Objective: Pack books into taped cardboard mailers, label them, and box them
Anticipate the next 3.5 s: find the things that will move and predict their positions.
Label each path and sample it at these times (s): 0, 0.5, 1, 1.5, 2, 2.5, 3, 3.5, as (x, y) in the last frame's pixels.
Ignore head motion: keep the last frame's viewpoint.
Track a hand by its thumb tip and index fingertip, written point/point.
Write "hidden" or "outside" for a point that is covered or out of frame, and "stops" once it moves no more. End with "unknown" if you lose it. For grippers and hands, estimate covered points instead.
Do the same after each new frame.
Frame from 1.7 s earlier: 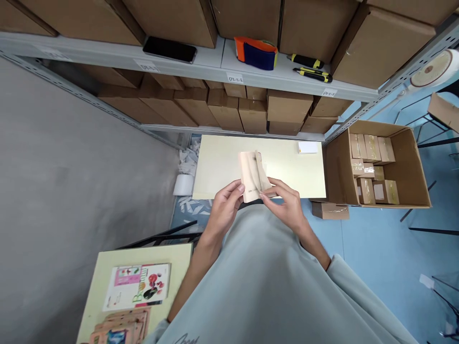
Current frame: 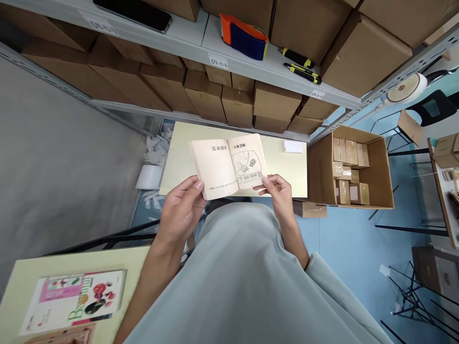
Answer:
small yellow and pink paperback book: (231, 165) (227, 166) (220, 164) (221, 161) (247, 164) (248, 168) (244, 170) (256, 170)
left hand: (206, 180)/(207, 180) (210, 176)/(213, 179) (199, 174)/(205, 171) (200, 172)/(206, 171) (238, 186)/(244, 178) (228, 180)/(226, 171) (228, 179)/(224, 167) (255, 191)/(256, 180)
right hand: (262, 177)/(263, 185) (260, 184)/(246, 187) (255, 185)/(243, 187) (255, 183)/(245, 176) (245, 180)/(243, 173) (255, 180)/(250, 176) (256, 178)/(260, 167) (267, 171)/(253, 170)

